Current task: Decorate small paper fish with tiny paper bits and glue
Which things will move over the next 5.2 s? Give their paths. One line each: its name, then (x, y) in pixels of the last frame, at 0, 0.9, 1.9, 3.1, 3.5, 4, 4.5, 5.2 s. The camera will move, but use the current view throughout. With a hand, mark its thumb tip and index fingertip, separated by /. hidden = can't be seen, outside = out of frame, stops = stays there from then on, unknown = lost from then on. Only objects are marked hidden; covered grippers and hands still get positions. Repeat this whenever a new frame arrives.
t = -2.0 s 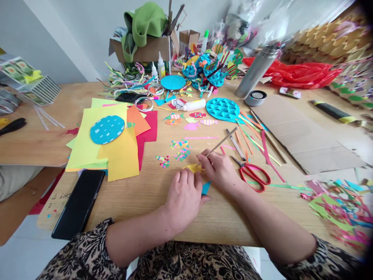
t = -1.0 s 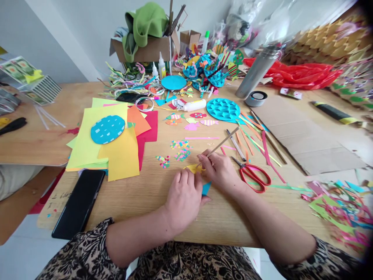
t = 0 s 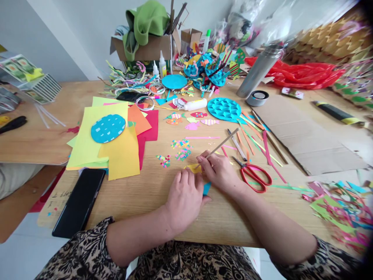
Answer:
thin wooden stick: (220, 145) (239, 138) (219, 145) (219, 145) (219, 145) (219, 145) (223, 148) (226, 147)
right hand: (199, 157)/(202, 167) (213, 148)/(208, 159) (200, 158)/(205, 168) (200, 158)/(203, 168) (201, 157)/(205, 168) (200, 157)/(204, 167) stops

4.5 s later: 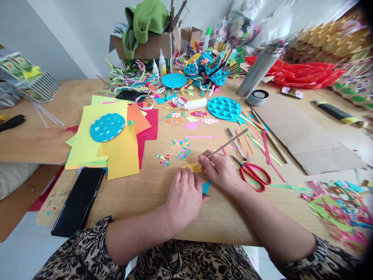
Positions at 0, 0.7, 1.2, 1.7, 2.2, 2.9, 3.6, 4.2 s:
thin wooden stick: (223, 147) (226, 146) (237, 147) (219, 147) stops
left hand: (207, 197)/(195, 174) (207, 196)/(195, 173) (206, 196)/(195, 174) (208, 198)/(194, 178) (208, 197)/(194, 182) (208, 198)/(195, 185) stops
right hand: (200, 157)/(201, 167) (202, 155)/(202, 166) (208, 152)/(203, 160) (197, 155)/(197, 165) stops

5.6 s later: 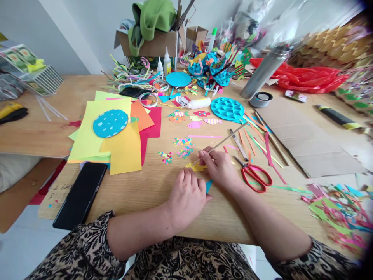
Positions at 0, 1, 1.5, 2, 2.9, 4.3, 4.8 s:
left hand: (209, 197)/(196, 185) (209, 196)/(196, 184) (209, 196)/(196, 184) (208, 196)/(197, 184) (202, 190)/(194, 182) stops

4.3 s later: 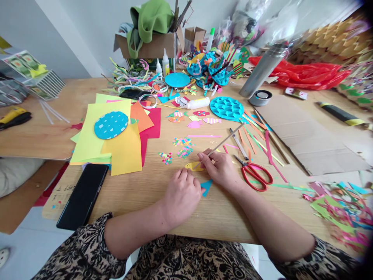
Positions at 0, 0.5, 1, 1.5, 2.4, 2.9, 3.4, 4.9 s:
thin wooden stick: (221, 144) (221, 143) (229, 141) (222, 142) (239, 142) (224, 142) (224, 142) (219, 146)
right hand: (199, 155)/(201, 167) (198, 155)/(201, 166) (204, 151)/(204, 162) (200, 154)/(203, 165) (208, 150)/(207, 160) (202, 153)/(204, 164) (201, 153)/(203, 164) (198, 158)/(201, 168)

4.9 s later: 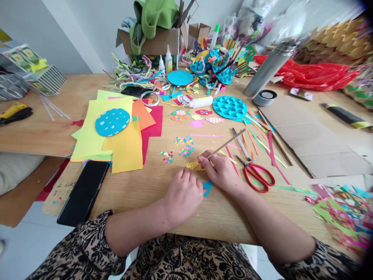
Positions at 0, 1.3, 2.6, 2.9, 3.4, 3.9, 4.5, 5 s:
thin wooden stick: (223, 146) (240, 137) (229, 141) (238, 140) (231, 139) (238, 137) (226, 136) (235, 138)
left hand: (203, 189)/(194, 182) (205, 192)/(199, 175) stops
right hand: (200, 157)/(203, 168) (212, 147)/(211, 159) (206, 151)/(208, 163) (210, 149)/(209, 159) (208, 147)/(208, 157) (220, 138)/(215, 152) (207, 148)/(209, 160) (224, 136)/(217, 149)

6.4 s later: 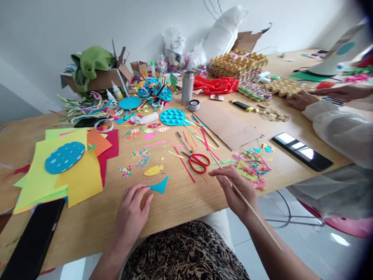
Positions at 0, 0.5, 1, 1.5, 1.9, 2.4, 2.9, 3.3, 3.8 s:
thin wooden stick: (246, 201) (269, 191) (266, 187) (274, 191) (242, 188) (227, 186) (234, 191) (234, 194) (238, 195)
light green paper scrap: (245, 174) (248, 171) (249, 173) (248, 170) (226, 174) (213, 167) (214, 169) (211, 172) (210, 171)
left hand: (151, 194)/(152, 189) (173, 192)/(177, 188) (212, 188)/(218, 182) (233, 174)/(237, 159) (233, 161)/(236, 160) (215, 162)/(217, 155) (221, 160)/(222, 166) (219, 165)/(214, 163) (213, 161)/(214, 166)
right hand: (218, 177)/(212, 173) (253, 179)/(253, 171) (254, 178)/(255, 174) (256, 172)/(259, 169) (232, 168)/(231, 165) (218, 171)/(216, 164) (220, 168)/(218, 165) (218, 171)/(216, 168) (222, 169)/(218, 167)

